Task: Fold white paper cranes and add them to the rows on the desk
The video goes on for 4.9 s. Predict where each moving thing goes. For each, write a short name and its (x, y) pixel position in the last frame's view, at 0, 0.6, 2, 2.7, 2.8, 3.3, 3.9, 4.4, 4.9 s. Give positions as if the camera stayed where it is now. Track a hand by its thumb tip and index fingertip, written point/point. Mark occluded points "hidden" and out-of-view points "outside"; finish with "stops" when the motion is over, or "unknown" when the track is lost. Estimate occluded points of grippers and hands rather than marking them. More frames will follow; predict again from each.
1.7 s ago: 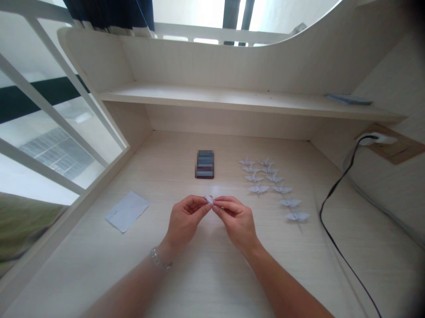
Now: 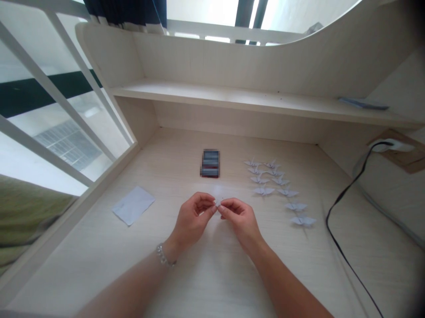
left hand: (217, 208)/(213, 201) (219, 212)/(216, 204) (216, 207)/(215, 209) (217, 207)/(216, 209) (216, 206)/(217, 206) (214, 204)/(220, 201) (218, 206)/(218, 201) (220, 211)/(218, 206) (220, 211)/(219, 208)
right hand: (220, 207)/(219, 206) (219, 209)/(219, 211) (215, 214)/(214, 220) (216, 213)/(214, 216) (217, 213)/(214, 214) (221, 209)/(217, 207) (221, 208)/(219, 207) (220, 214)/(219, 213) (223, 213)/(221, 211)

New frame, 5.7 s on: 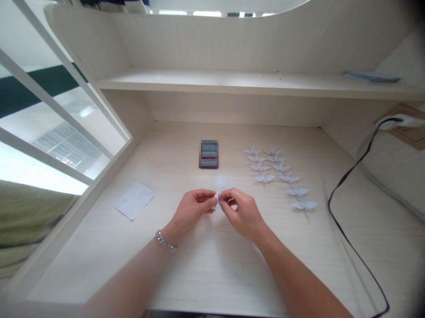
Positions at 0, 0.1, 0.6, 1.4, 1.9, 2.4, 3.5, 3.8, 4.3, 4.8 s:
left hand: (219, 200)/(220, 197) (219, 203)/(220, 198) (218, 202)/(217, 199) (218, 200)/(216, 199) (218, 200)/(216, 197) (217, 200)/(216, 196) (218, 199)/(218, 196) (219, 200)/(216, 191) (218, 199)/(212, 193) (219, 201)/(216, 199)

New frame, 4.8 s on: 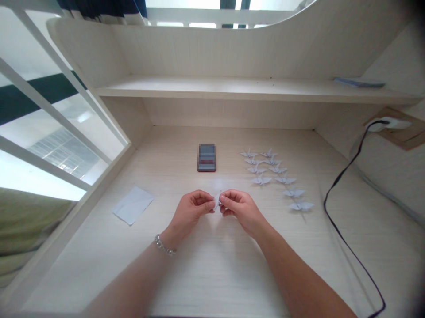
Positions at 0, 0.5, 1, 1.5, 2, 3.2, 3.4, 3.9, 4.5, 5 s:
left hand: (217, 204)/(214, 202) (217, 203)/(216, 204) (215, 198)/(214, 204) (216, 201)/(215, 196) (214, 203)/(216, 199) (216, 204)/(216, 204) (216, 203)/(215, 209) (216, 201)/(214, 214) (212, 198)/(213, 208) (213, 199)/(214, 210)
right hand: (221, 198)/(220, 202) (218, 200)/(218, 205) (218, 201)/(217, 206) (221, 200)/(218, 202) (218, 202)/(215, 204) (220, 206)/(220, 212) (218, 204)/(220, 214) (217, 203)/(220, 212) (226, 196)/(224, 205) (225, 199)/(226, 207)

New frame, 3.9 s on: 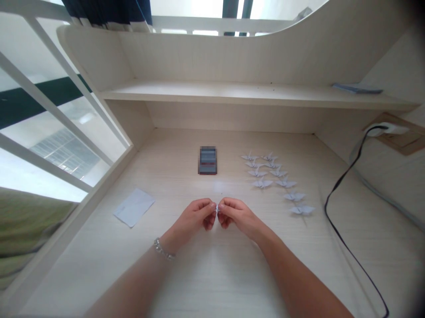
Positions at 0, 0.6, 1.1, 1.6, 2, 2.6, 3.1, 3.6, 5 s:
white paper crane: (216, 208) (220, 201) (220, 203) (219, 205) (219, 204) (222, 204) (221, 203) (229, 195) (219, 194)
left hand: (217, 204)/(215, 217) (214, 201)/(214, 211) (214, 202)/(215, 213) (215, 201)/(213, 212) (213, 200)/(212, 209) (215, 201)/(211, 211) (217, 201)/(213, 210) (208, 195)/(204, 205) (214, 198)/(212, 205)
right hand: (218, 206)/(221, 215) (227, 199)/(226, 208) (226, 202)/(227, 210) (224, 203)/(226, 211) (227, 199)/(226, 210) (232, 198)/(236, 216) (226, 197)/(228, 208) (235, 191)/(239, 201) (223, 201)/(222, 202)

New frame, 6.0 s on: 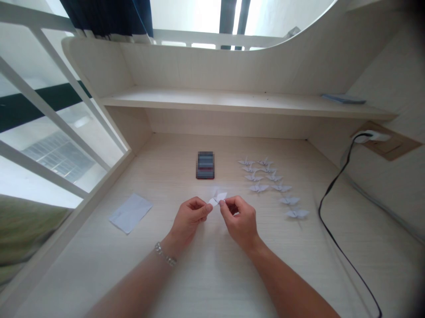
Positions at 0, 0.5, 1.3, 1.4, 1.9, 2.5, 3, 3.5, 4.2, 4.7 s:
white paper crane: (217, 200) (220, 197) (261, 201) stops
white paper sheet: (131, 213) (131, 213) (131, 213) (131, 213) (131, 213) (131, 213) (131, 213) (129, 215) (162, 230) (212, 239)
left hand: (212, 207)/(207, 212) (210, 206)/(204, 210) (219, 213)/(215, 207) (220, 213)/(216, 208) (221, 214)/(217, 212) (219, 215)/(216, 214) (207, 220)/(206, 220) (117, 223)/(113, 217) (151, 225)/(154, 224) (204, 240)/(200, 224)
right hand: (224, 204)/(223, 206) (227, 200)/(227, 204) (270, 204)/(268, 207) (269, 205)/(267, 207) (268, 206)/(267, 208) (263, 217)/(265, 225) (240, 238)/(239, 247) (237, 245)/(238, 243) (241, 243)/(238, 240) (225, 236)/(223, 241)

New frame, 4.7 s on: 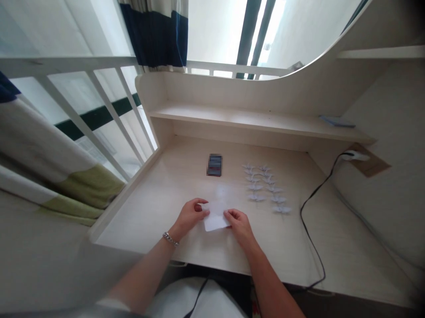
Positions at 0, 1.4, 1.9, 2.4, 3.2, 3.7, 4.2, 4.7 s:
white paper sheet: (216, 216) (225, 226) (225, 225) (225, 225) (226, 217) stops
left hand: (211, 212)/(209, 204) (215, 231)/(223, 227) (213, 230)/(222, 226) (213, 231)/(222, 226) (219, 213)/(217, 205) stops
right hand: (225, 212)/(223, 217) (241, 238)/(231, 229) (239, 237)/(230, 229) (240, 237)/(231, 228) (235, 219)/(237, 211) (235, 219)/(236, 213) stops

